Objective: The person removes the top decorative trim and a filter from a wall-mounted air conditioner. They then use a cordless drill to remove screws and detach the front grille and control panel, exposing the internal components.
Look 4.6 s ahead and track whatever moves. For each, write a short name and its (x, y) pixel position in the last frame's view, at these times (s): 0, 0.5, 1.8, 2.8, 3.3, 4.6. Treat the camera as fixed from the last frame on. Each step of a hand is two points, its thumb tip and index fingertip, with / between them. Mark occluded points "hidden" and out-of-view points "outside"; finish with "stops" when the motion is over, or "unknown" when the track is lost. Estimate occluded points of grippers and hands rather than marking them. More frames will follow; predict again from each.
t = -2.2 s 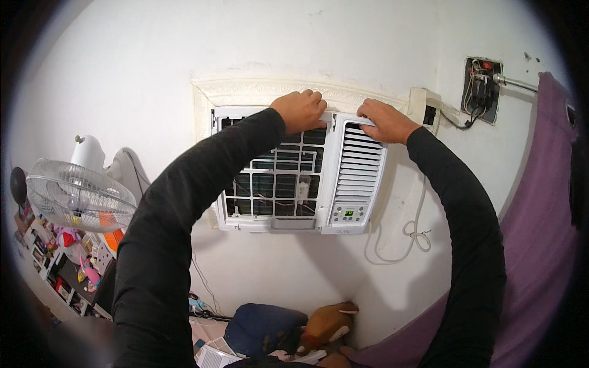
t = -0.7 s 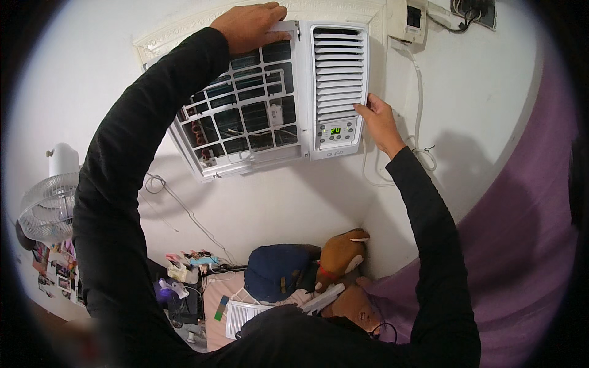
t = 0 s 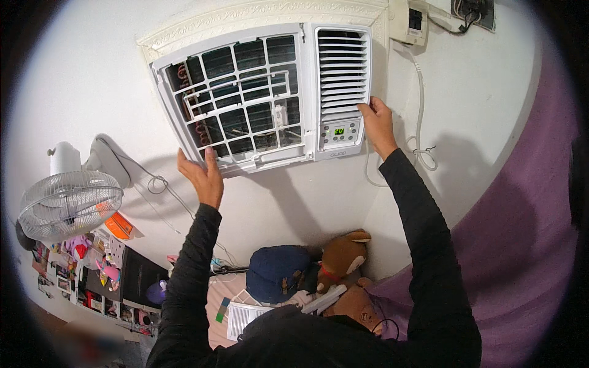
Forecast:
white air conditioner front grille: (271, 96) (270, 98) (270, 96) (278, 107) (294, 109) (291, 91)
left hand: (204, 146)/(181, 146) (197, 155)/(195, 156) (190, 155)/(177, 151) (353, 122)/(349, 102) (347, 109)/(346, 97) (356, 43)/(344, 27)
right hand: (360, 104)/(357, 101) (362, 104)/(359, 103) (357, 138)/(356, 126) (348, 144)/(347, 137) (343, 149)/(349, 142) (363, 116)/(362, 117)

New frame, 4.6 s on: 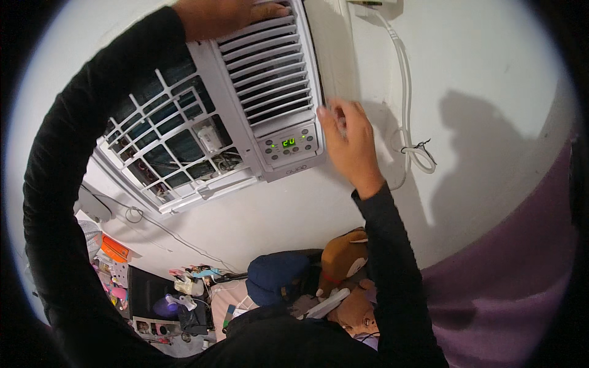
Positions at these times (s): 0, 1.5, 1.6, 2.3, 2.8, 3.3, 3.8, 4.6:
white air conditioner front grille: (216, 106) (236, 182) (232, 192) (104, 342) (131, 349) (158, 360) (156, 367) outside
left hand: (287, 19)/(273, 2) (221, 101)/(186, 88) (209, 122)/(176, 109) (164, 291)/(151, 285) (149, 319)/(142, 319) (154, 340)/(150, 344) (154, 344)/(148, 348) (179, 326)/(181, 325)
right hand: (323, 115)/(325, 114) (312, 143)/(289, 143) (314, 135)/(290, 137) (290, 61)/(283, 77) (297, 68)/(292, 81) (304, 83)/(298, 95) (304, 81)/(297, 93) (298, 74)/(290, 86)

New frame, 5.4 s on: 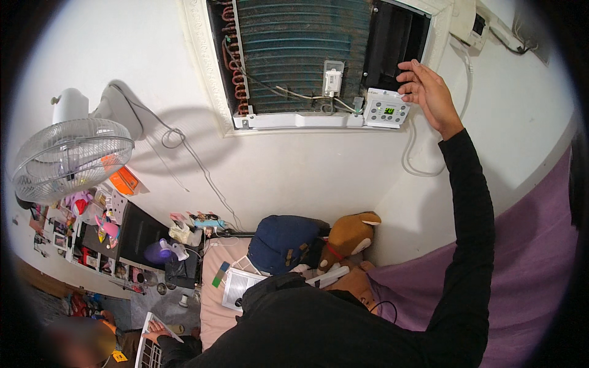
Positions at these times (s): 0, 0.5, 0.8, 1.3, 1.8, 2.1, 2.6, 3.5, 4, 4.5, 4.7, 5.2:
blue cordless drill: hidden (143, 327) (158, 336) (182, 313) (250, 238) (278, 246) (252, 244) (246, 234) (244, 234) (255, 223) stops
left hand: (140, 333)/(152, 328) (147, 328)/(161, 332) (161, 324)/(170, 334) (190, 306)/(191, 309) (275, 262)/(267, 242) (253, 242)/(252, 217) (246, 130)/(259, 132) (249, 129)/(260, 133) (249, 128)/(258, 134) (252, 126)/(264, 127) (251, 124)/(264, 125) (256, 123)/(264, 120)
right hand: (414, 62)/(399, 68) (414, 66)/(399, 71) (409, 67)/(395, 71) (289, 227)/(284, 216) (250, 271)/(267, 213) (266, 255)/(287, 213) (253, 248)/(266, 204) (248, 246)/(260, 199) (247, 246)/(259, 199) (246, 224)/(268, 190) (243, 225)/(269, 191) (237, 223)/(265, 197)

